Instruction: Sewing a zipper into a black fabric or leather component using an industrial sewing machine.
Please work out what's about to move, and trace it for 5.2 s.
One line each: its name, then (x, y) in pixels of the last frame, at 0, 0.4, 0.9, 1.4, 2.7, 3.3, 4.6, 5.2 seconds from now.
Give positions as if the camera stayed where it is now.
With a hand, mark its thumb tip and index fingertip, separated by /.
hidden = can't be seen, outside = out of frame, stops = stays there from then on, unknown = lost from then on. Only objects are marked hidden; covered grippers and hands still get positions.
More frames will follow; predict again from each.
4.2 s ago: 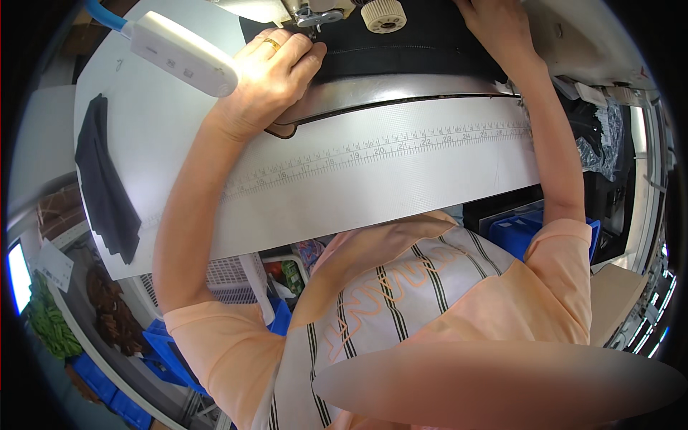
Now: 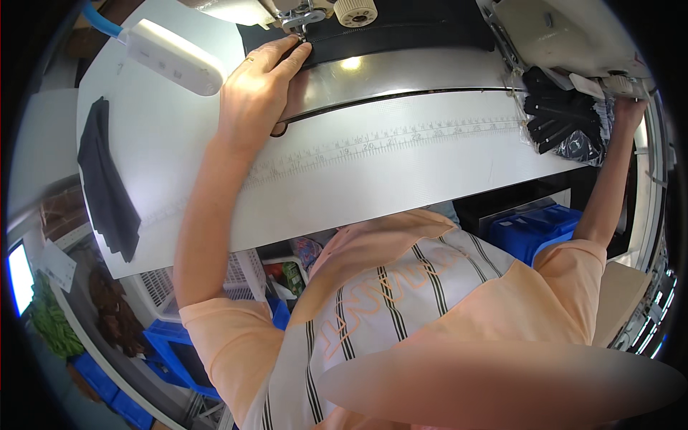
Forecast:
black fabric panel with zipper: (387, 24) (368, 30) (381, 29) (374, 30) (376, 26) (380, 28) (367, 125) (364, 126)
left hand: (292, 71)/(308, 43) (272, 84)/(288, 60) (275, 82)/(287, 62) (277, 90)/(289, 62) (272, 72)/(289, 57) (267, 63)/(283, 50) (307, 101)/(297, 66) (305, 102)/(290, 75)

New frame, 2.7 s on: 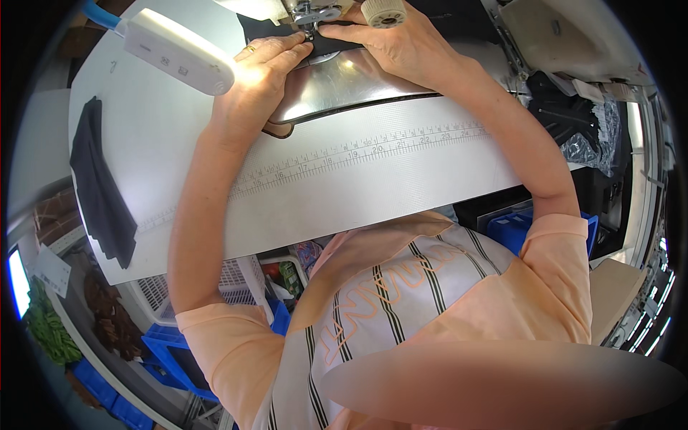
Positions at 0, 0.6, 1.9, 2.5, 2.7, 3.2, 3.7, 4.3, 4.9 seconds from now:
black fabric panel with zipper: (403, 19) (406, 22) (389, 119) (387, 119) (387, 117) (388, 113) (390, 108) (388, 121) (384, 112)
left hand: (287, 57)/(307, 42) (281, 48)/(301, 34) (326, 91)/(318, 53) (323, 91)/(309, 61) (321, 90)/(308, 60) (347, 214)/(356, 165) (359, 156)/(341, 152) (343, 210)/(362, 173) (367, 224)/(364, 181)
right hand: (352, 49)/(338, 34) (474, 58)/(463, 33) (346, 91)/(350, 22) (363, 59)/(334, 26) (363, 57)/(345, 29) (424, 192)/(420, 182) (409, 215)/(408, 166) (387, 110)/(366, 94) (399, 181)/(364, 163)

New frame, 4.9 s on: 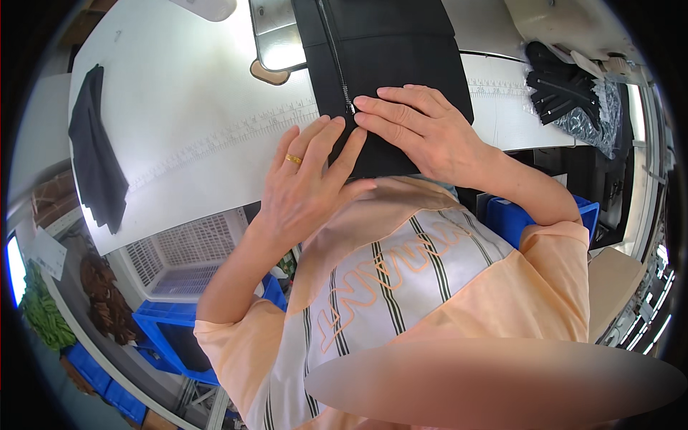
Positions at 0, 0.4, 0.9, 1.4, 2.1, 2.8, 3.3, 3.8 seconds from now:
black fabric panel with zipper: (382, 67) (381, 69) (383, 65) (378, 46) (372, 10) (352, 5) stops
left hand: (363, 181)/(360, 133) (336, 120)/(327, 92) (324, 86)/(319, 52) (319, 66)/(313, 34) (318, 50)/(322, 25) (321, 41)/(313, 16) stops
right hand: (396, 136)/(361, 114) (389, 145)/(356, 124) (393, 141)/(359, 123) (386, 113)/(353, 97) (371, 63)/(341, 47) outside/(370, 3) (332, 20)/(336, 12) (366, 9)/outside

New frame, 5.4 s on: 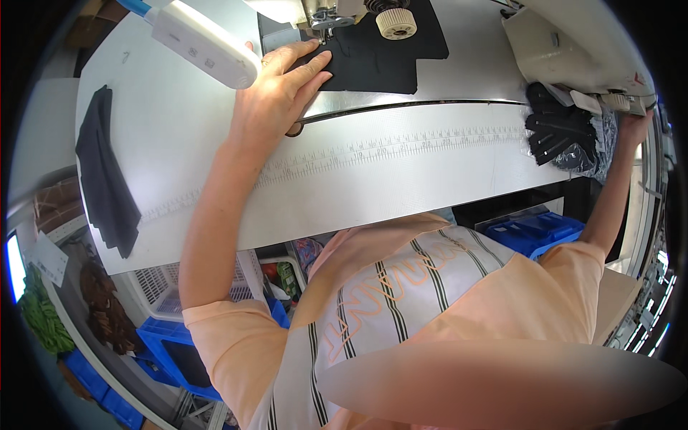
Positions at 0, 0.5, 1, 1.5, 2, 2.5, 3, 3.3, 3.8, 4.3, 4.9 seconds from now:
black fabric panel with zipper: (368, 43) (359, 45) (361, 48) (378, 58) (381, 94) (381, 96) (382, 95) (378, 94) (374, 87) stops
left hand: (325, 75)/(327, 55) (316, 77)/(323, 57) (317, 77)/(320, 57) (284, 64)/(290, 47) (294, 68)/(288, 68) (342, 107)/(338, 90) (337, 97)/(328, 62) (335, 93)/(328, 61) (330, 84)/(323, 56) stops

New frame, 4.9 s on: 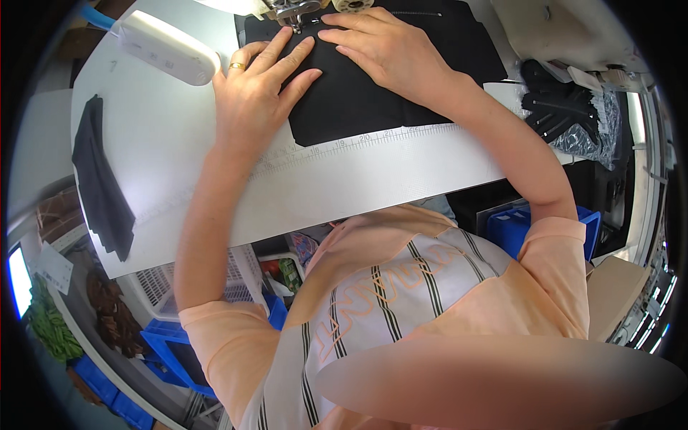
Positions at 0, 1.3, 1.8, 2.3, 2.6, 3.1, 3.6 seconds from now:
black fabric panel with zipper: (363, 73) (410, 237) (420, 232) (374, 241) (366, 237) (342, 194) (318, 137)
metal thread snips: hidden hidden hidden (434, 145) (359, 147) (462, 67) hidden
left hand: (312, 75)/(307, 45) (400, 205)/(426, 168) (388, 183)/(417, 152) (353, 206)/(365, 199) (356, 207)/(366, 202) (242, 146)/(236, 140) (206, 124)/(207, 122)
right hand: (342, 51)/(330, 35) (457, 151)/(468, 144) (442, 153)/(450, 154) (440, 158)/(447, 136) (370, 167)/(368, 139) (455, 76)/(455, 42) (386, 60)/(376, 21)

